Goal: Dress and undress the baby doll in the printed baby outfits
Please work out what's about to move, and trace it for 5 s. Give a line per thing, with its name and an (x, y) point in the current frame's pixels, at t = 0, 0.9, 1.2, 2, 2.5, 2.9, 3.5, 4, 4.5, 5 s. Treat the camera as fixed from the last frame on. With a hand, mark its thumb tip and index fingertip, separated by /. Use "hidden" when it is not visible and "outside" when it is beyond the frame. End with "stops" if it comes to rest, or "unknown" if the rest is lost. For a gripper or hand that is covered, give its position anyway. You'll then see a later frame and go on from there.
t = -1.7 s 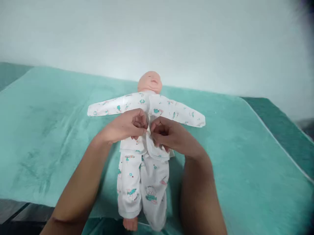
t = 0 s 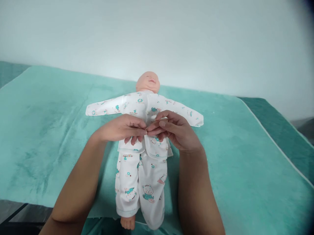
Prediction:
left hand: (147, 133)/(144, 138) (147, 127)/(144, 136) (136, 108)/(136, 114) (131, 103)/(132, 108) (131, 103)/(132, 108) (131, 103)/(132, 107) (122, 103)/(121, 95) (104, 102)/(105, 105) (100, 119)/(92, 112) (120, 211)/(124, 188)
right hand: (158, 121)/(157, 121) (161, 119)/(157, 120) (166, 111)/(166, 111) (134, 149)/(136, 159) (116, 167)/(123, 176) (104, 193)/(111, 191) (166, 107)/(163, 100) (184, 110)/(181, 104) (166, 127)/(164, 112) (158, 216)/(157, 193)

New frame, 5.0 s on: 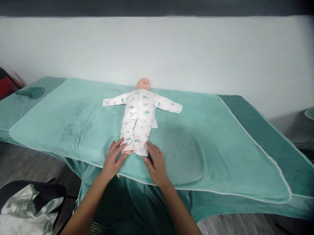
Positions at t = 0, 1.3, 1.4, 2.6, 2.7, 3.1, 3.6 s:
left hand: (124, 149)/(126, 141) (123, 154)/(127, 146) (121, 153)/(125, 145) (130, 107)/(131, 106) (130, 107)/(132, 105) (132, 103)/(132, 101) (115, 105)/(118, 106)

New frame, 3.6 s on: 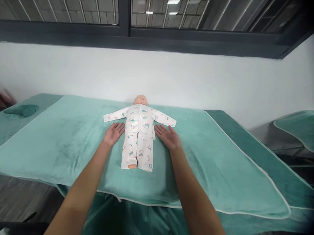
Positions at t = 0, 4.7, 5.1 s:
cream printed baby outfit: hidden (97, 134) (97, 150)
left hand: (114, 123)/(117, 123) (91, 140)/(90, 126) (97, 146)/(91, 139)

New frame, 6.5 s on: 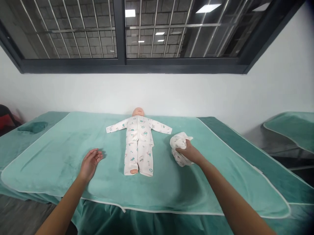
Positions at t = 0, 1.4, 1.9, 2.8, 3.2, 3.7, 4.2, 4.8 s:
cream printed baby outfit: (181, 148) (170, 131) stops
left hand: (97, 151)/(98, 150) (137, 120)/(141, 116) (137, 119)/(140, 116) (138, 119)/(141, 116) (137, 119)/(142, 118) (139, 124)/(141, 122) stops
right hand: (176, 148)/(181, 141) (143, 117)/(142, 116) (143, 117)/(140, 116) (143, 117)/(141, 116) (144, 116)/(142, 115) (141, 116)/(140, 119) (141, 124)/(140, 121) (141, 125)/(141, 121)

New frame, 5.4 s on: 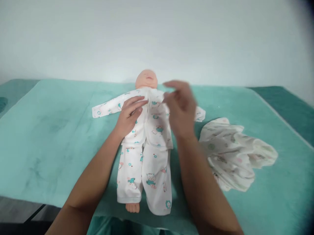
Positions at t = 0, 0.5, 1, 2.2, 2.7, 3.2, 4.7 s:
left hand: (143, 109)/(148, 103) (145, 109)/(149, 105) (145, 111)/(149, 112) (144, 124)/(145, 122) (146, 124)/(145, 123) stops

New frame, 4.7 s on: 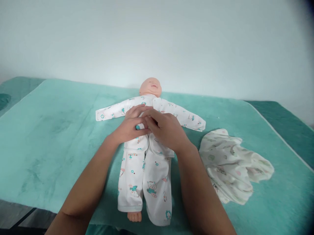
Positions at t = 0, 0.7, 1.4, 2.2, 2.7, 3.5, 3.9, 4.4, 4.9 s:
baby doll: (148, 139) (148, 139) (148, 139) (148, 139) (144, 136) (149, 133) (157, 134) (153, 136) (150, 138)
white baby shirt with teal print: (149, 119) (149, 113) (149, 112) (171, 112) (175, 118) (126, 128) (128, 129) (127, 127) (124, 130)
white baby pants with teal print: (145, 183) (145, 183) (145, 183) (145, 183) (143, 164) (147, 162) (152, 162) (148, 164) (145, 166)
left hand: (151, 129)/(149, 130) (128, 112)/(127, 110) (132, 109)/(138, 104) (124, 108)/(128, 102) (123, 109)/(127, 103) (118, 109)/(123, 104) (115, 113)/(122, 108) (112, 113)/(104, 99) (124, 112)/(124, 104)
right hand: (149, 117)/(147, 124) (160, 113)/(157, 107) (162, 107)/(156, 100) (175, 107)/(171, 100) (132, 105)/(131, 106) (141, 107)/(139, 102) (152, 105)/(149, 97) unknown

